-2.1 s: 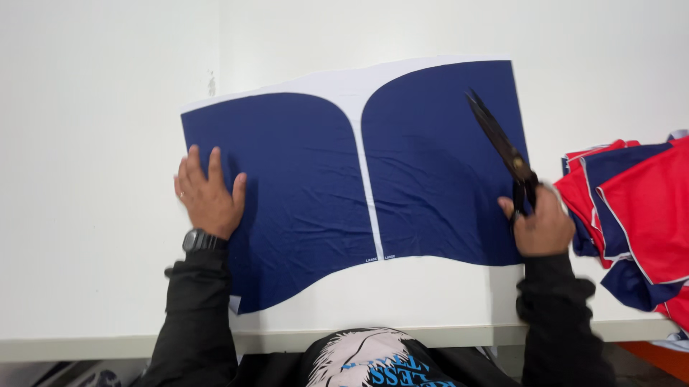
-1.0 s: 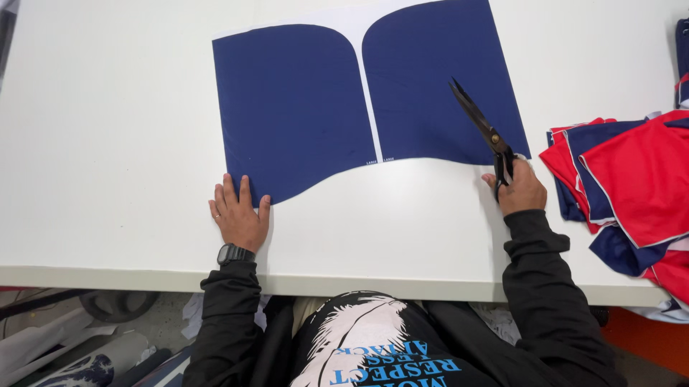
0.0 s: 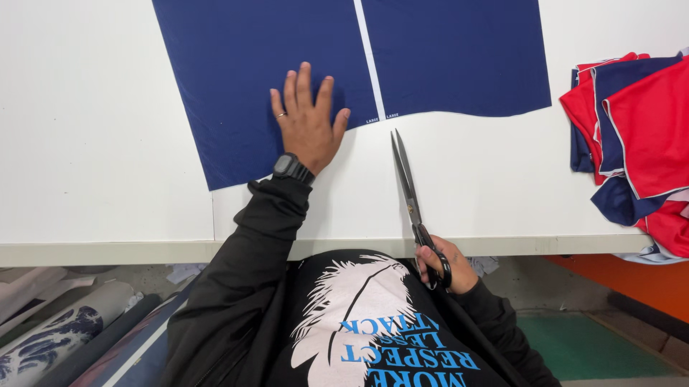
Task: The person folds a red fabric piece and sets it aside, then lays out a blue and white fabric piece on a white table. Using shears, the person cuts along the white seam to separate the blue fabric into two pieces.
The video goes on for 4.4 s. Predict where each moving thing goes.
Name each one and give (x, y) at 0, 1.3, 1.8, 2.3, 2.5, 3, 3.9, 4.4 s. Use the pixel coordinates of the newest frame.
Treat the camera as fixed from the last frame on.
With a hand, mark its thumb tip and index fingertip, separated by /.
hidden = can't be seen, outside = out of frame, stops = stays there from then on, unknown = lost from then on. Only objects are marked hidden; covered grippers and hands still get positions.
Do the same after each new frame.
black-handled tailor's shears: (413, 210) (402, 182) (401, 180) (400, 179) (400, 173) (398, 173) (394, 154) (392, 147)
left hand: (341, 112)/(324, 80) (357, 116)/(339, 86) stops
right hand: (422, 246)/(418, 255) (404, 218)/(407, 230) (403, 218)/(406, 232) (403, 214)/(406, 229) (401, 208)/(405, 225) (396, 207)/(403, 223) (395, 189)/(399, 208) (394, 181)/(398, 201)

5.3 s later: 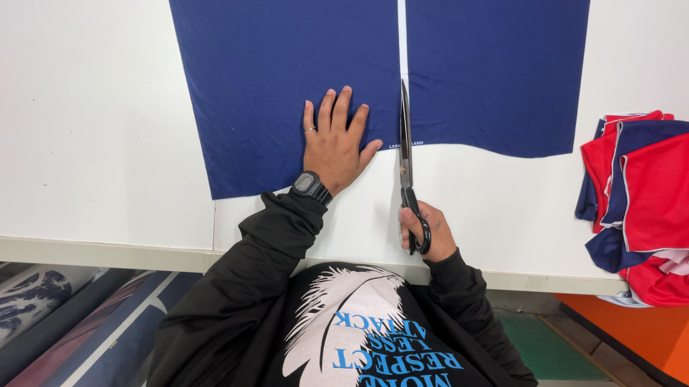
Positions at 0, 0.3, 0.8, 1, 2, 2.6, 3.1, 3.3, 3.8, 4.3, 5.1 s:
black-handled tailor's shears: (406, 170) (407, 162) (406, 153) (404, 151) (406, 133) (407, 122) (407, 118) (406, 111) (404, 105) (406, 94) (406, 81)
blue and white fabric piece: (395, 68) (395, 66) (393, 58) (392, 56) (394, 52) (394, 51) (393, 47) (394, 45) (392, 47) (392, 47) (393, 41)
right hand: (403, 206)/(403, 222) (405, 199)/(402, 215) (405, 187)/(402, 207) (402, 187)/(401, 206) (407, 166)/(401, 186) (408, 156)/(402, 177) (407, 151)/(403, 171) (408, 144)/(403, 165) (406, 138)/(402, 160) (406, 127)/(403, 151) (408, 110)/(403, 137)

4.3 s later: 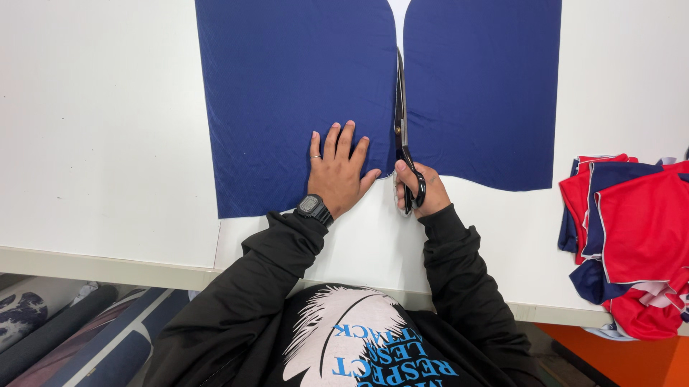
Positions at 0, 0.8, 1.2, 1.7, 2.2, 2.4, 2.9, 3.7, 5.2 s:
black-handled tailor's shears: (402, 131) (402, 119) (403, 113) (406, 108) (408, 102) (409, 101) (412, 99) (417, 92) (418, 83)
right hand: (402, 160)/(399, 181) (404, 145)/(399, 168) (406, 137)/(400, 162) (411, 134)/(405, 159) (414, 127)/(410, 153) (414, 127)/(411, 152) (420, 123)/(418, 149) (426, 114)/(426, 141) (431, 106)/(432, 132)

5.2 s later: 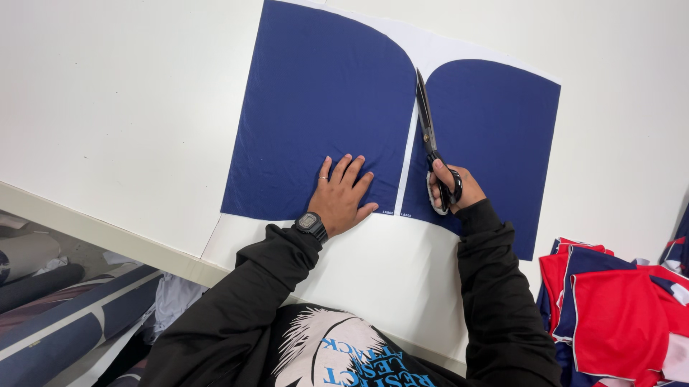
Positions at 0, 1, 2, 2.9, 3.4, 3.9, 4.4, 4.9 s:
black-handled tailor's shears: (428, 138) (437, 130) (447, 122) (452, 112) (456, 107) (456, 107) (456, 107) (462, 135)
right hand: (436, 159)/(433, 183) (446, 150)/(443, 174) (460, 144)/(459, 168) (472, 130)/(469, 154) (475, 126)/(474, 149) (474, 126)/(474, 147) (474, 128)/(479, 148) (491, 160)/(482, 179)

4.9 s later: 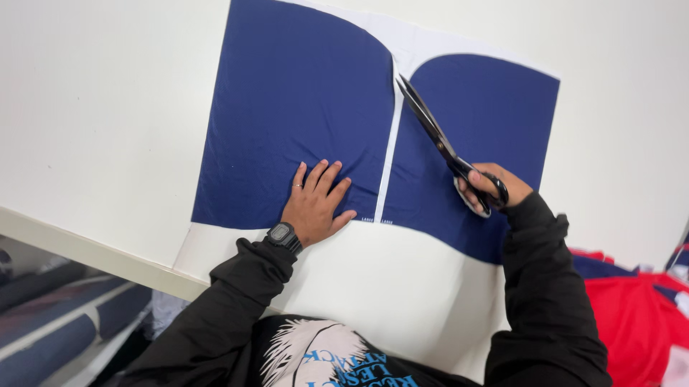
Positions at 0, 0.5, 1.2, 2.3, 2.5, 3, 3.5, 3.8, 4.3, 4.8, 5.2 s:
black-handled tailor's shears: (444, 145) (410, 286) (396, 301) (397, 298) (397, 295) (396, 291) (393, 288) (394, 284) (395, 277) (394, 277) (396, 271)
blue and white fabric piece: (386, 133) (393, 133) (386, 156) (405, 168) (404, 170) stops
left hand: (353, 213)/(346, 180) (359, 207)/(351, 177) (368, 234)/(367, 220) (390, 218)/(396, 213) stops
right hand: (473, 174)/(466, 191) (402, 331)/(402, 335) (385, 323)/(388, 329) (395, 341)/(387, 345) (392, 336)/(387, 342) (388, 329)/(385, 337) (385, 325)/(381, 335) (383, 320)/(381, 332) (383, 315)/(382, 326) (381, 314)/(381, 325) (386, 307)/(384, 320)

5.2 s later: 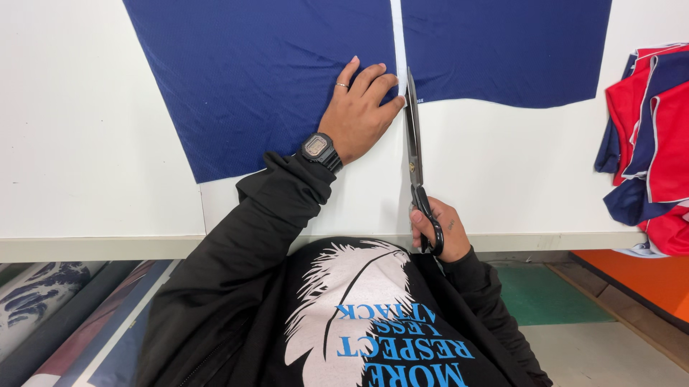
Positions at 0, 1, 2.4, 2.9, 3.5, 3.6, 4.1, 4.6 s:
black-handled tailor's shears: (416, 168) (415, 161) (414, 139) (416, 130) (413, 124) (412, 123) (415, 119) (413, 111)
blue and white fabric piece: (390, 40) (390, 40) (384, 32) (385, 26) stops
right hand: (412, 210)/(413, 222) (415, 204)/(416, 218) (413, 179)/(414, 195) (417, 171)/(417, 190) (416, 165)/(415, 186) (416, 164)/(415, 185) (419, 160)/(417, 181) (414, 152)/(414, 174)

